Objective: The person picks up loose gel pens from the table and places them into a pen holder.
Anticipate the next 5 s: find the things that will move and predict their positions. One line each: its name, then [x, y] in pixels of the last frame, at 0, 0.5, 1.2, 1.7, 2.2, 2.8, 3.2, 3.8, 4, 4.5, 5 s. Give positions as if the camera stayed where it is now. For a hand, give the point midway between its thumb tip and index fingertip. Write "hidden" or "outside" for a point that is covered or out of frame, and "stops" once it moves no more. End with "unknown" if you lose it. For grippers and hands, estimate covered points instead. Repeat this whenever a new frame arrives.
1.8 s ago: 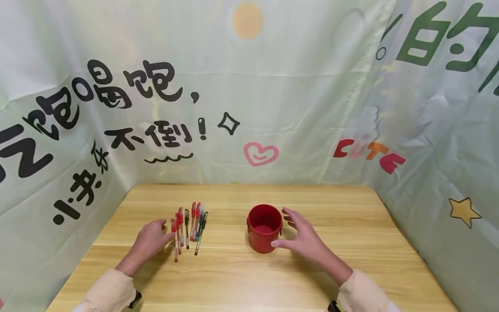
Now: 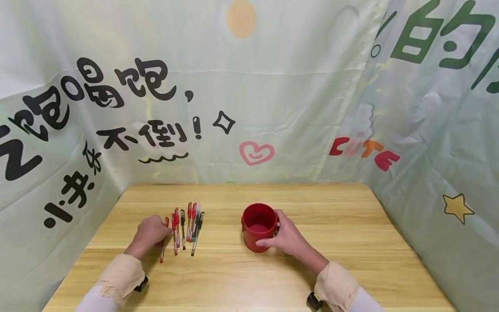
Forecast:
red pen holder: [259, 228] [258, 230] [259, 233] [259, 235] [258, 237] stops
red gel pen: [164, 239] [164, 234] [186, 221] [195, 214] [210, 208] [229, 204] [245, 202] [259, 218] [262, 220] [266, 226] [268, 230]
left hand: [167, 236] [168, 231] [187, 214] [201, 208] [216, 203] [235, 200] [251, 199] [267, 214] [269, 220] [272, 229] [271, 234]
right hand: [264, 229] [265, 231] [264, 235] [265, 236] [264, 239] stops

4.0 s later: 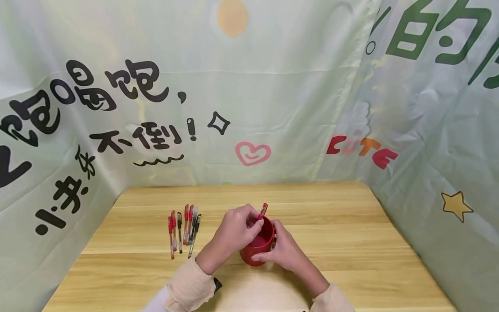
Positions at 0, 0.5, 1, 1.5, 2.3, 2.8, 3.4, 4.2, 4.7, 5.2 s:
red gel pen: [258, 222] [263, 228] [265, 232] [266, 232] [260, 236] stops
left hand: [265, 222] [268, 231] [268, 235] [267, 237] [247, 206] [225, 210] [210, 223] [205, 223] [206, 227] [207, 227]

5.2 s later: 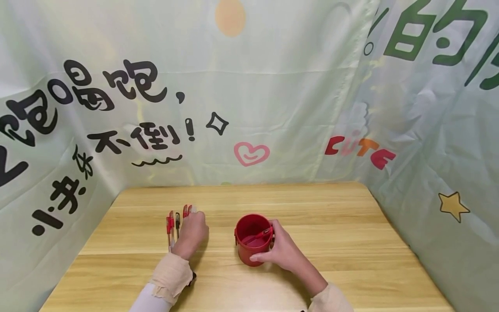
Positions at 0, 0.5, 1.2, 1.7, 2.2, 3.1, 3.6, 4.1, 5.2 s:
black gel pen: hidden [206, 216] [219, 205] [226, 200] [237, 205] [266, 226] [265, 232] stops
left hand: [205, 228] [208, 222] [229, 202] [239, 198] [251, 203] [280, 225] [278, 231] [277, 232] [273, 231]

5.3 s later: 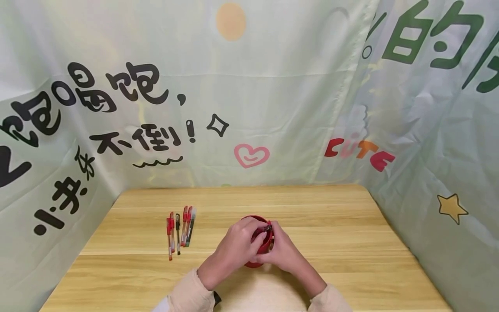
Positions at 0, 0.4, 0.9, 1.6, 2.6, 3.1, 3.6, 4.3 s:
red gel pen: [169, 239] [169, 239] [169, 239] hidden [169, 238] [168, 239] [167, 225] [168, 218]
left hand: [271, 232] [254, 224] [218, 214] [182, 212] [169, 222] [170, 230] [165, 232] [168, 226]

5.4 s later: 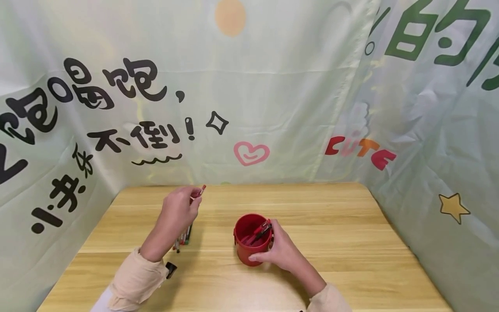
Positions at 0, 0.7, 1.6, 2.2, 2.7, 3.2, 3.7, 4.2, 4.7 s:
red gel pen: [196, 196] [224, 193] [258, 214] [262, 224] stops
left hand: [204, 195] [233, 192] [269, 213] [272, 224] [270, 231] stops

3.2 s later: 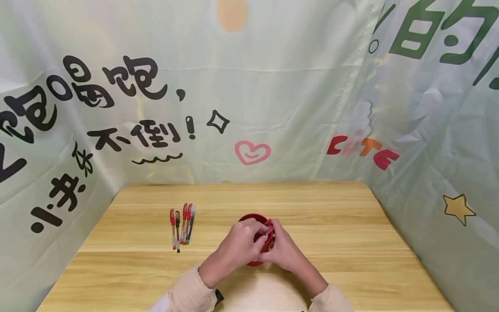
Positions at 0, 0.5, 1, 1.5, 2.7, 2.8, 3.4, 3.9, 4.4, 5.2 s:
red gel pen: [173, 229] [173, 229] [173, 229] [173, 229] [173, 229] [173, 229] [173, 229] [173, 229] [173, 229] [162, 232]
left hand: [271, 235] [271, 235] [270, 236] [270, 234] [235, 207] [231, 207] [205, 201] [187, 203] [176, 211] [172, 222]

